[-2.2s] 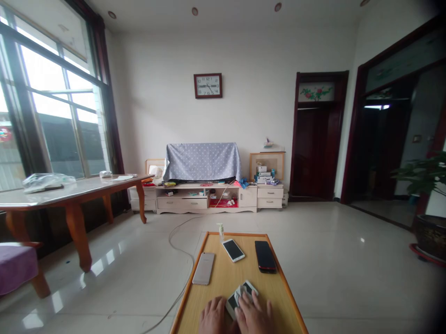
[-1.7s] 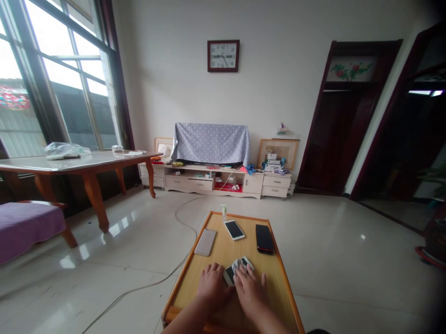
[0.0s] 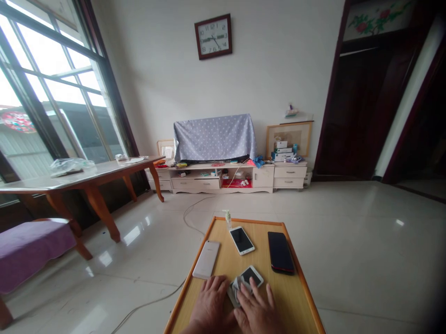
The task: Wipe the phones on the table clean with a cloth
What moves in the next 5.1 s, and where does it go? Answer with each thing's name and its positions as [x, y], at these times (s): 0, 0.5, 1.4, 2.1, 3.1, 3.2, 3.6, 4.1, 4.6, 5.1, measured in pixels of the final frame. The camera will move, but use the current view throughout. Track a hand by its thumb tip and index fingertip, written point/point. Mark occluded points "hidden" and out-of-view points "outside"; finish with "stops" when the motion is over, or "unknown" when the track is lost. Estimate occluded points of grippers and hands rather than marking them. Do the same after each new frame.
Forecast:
small grey-white cloth: [237, 289] [243, 288] [246, 275] [244, 272] [240, 289] [251, 277] [247, 294] [253, 294] [253, 293] [248, 290]
right hand: [235, 308]/[233, 291] [240, 311]/[238, 293] [239, 292]/[239, 278] [238, 289]/[239, 274] [237, 306]/[235, 286] [245, 296]/[245, 281] [244, 318]/[243, 294] [250, 320]/[247, 294] [250, 322]/[247, 295] [245, 317]/[242, 292]

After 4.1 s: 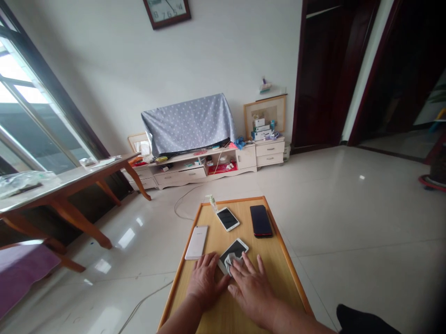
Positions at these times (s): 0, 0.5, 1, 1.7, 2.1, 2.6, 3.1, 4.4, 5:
white smartphone: [233, 255] [233, 255] [233, 255] [232, 256] [229, 256] [226, 256] [228, 264] stops
small grey-white cloth: [232, 262] [232, 261] [228, 260] [238, 256] [240, 252] [242, 257] [244, 267] [235, 255] [236, 254]
left hand: [227, 275]/[221, 256] [227, 275]/[221, 256] [226, 276]/[221, 257] [225, 275]/[220, 257] [221, 274]/[216, 254] [212, 272]/[214, 261] [214, 282]/[219, 271] [225, 285]/[221, 269] [224, 285]/[218, 268]
right hand: [229, 282]/[228, 263] [230, 284]/[228, 263] [226, 281]/[223, 263] [241, 263]/[238, 266] [244, 250]/[244, 250] [244, 251]/[242, 241] [244, 256]/[240, 254] [239, 264]/[233, 262] [237, 266]/[232, 250]

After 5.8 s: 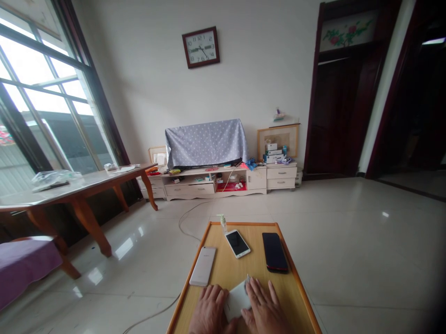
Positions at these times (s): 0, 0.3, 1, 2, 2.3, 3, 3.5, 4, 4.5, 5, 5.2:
white smartphone: [239, 298] [237, 299] [225, 306] [227, 301] [228, 300] [231, 303] [229, 306] [233, 302] [235, 298] stops
small grey-white cloth: [248, 284] [247, 284] [238, 290] [237, 286] [239, 286] [240, 287] [241, 290] [233, 294] [225, 299] [224, 299] [229, 288]
left hand: [236, 322]/[230, 303] [234, 320]/[228, 303] [220, 333]/[215, 317] [226, 326]/[220, 308] [227, 330]/[221, 307] [224, 331]/[224, 306] outside/[220, 310] [220, 333]/[219, 310] [218, 325]/[220, 306] [216, 319]/[220, 305] [219, 323]/[219, 306]
right hand: [245, 310]/[243, 284] [242, 313]/[241, 286] [234, 317]/[234, 292] [236, 318]/[233, 297] [237, 313]/[236, 294] stops

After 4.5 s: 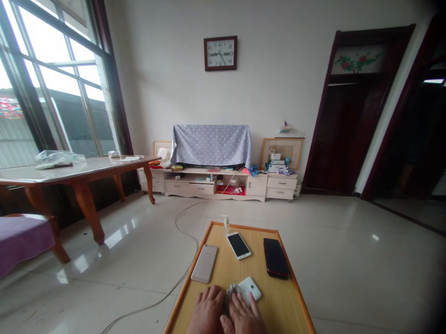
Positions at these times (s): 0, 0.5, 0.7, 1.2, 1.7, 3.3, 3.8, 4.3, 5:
small grey-white cloth: [232, 294] [231, 294] [237, 285] [246, 274] hidden [243, 300] [238, 300] [232, 299] [238, 283]
right hand: [225, 316]/[227, 299] [221, 316]/[223, 300] [227, 305]/[226, 292] [237, 287]/[241, 275] unknown

